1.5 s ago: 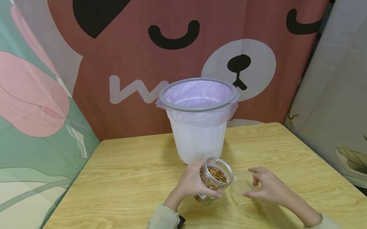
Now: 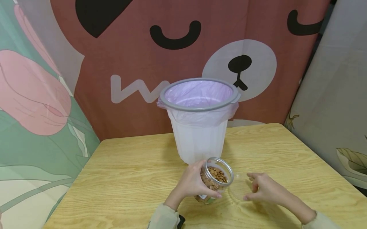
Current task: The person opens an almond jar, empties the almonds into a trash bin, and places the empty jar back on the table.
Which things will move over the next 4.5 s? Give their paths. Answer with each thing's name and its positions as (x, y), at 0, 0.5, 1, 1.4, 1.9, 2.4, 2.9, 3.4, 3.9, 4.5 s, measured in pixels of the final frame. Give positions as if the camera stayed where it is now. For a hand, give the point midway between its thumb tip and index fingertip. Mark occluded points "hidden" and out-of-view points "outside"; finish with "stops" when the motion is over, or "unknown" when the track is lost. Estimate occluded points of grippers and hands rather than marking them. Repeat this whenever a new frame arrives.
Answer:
right hand: (252, 199) (253, 199) (255, 200) (255, 202) (255, 204) (254, 205) (248, 194) (245, 185) (243, 171) (244, 157)

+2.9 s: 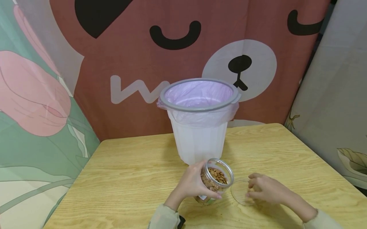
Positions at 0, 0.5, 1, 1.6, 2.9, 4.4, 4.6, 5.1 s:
right hand: (249, 194) (245, 185) (243, 172) (244, 157) (244, 132) (239, 101) (239, 99) (237, 97)

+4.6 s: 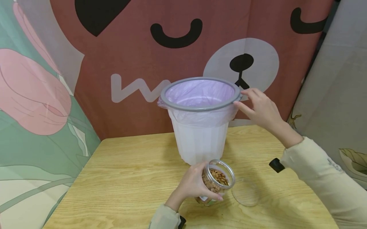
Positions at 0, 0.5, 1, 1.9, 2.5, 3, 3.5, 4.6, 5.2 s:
clear plastic almond jar: (215, 182) (215, 182) (215, 182) (215, 181) (212, 179) (212, 177) (212, 174) (207, 164) (204, 158)
left hand: (221, 182) (221, 183) (221, 183) (221, 181) (219, 179) (219, 176) (218, 173) (214, 161) (211, 154)

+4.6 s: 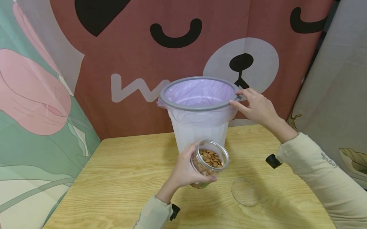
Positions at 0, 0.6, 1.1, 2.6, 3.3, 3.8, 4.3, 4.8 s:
clear plastic almond jar: (207, 164) (203, 158) (202, 153) (196, 139) (193, 133) (190, 124) (184, 118) (179, 112)
left hand: (214, 160) (210, 154) (209, 149) (202, 133) (196, 128) (193, 120) (188, 111) (184, 104)

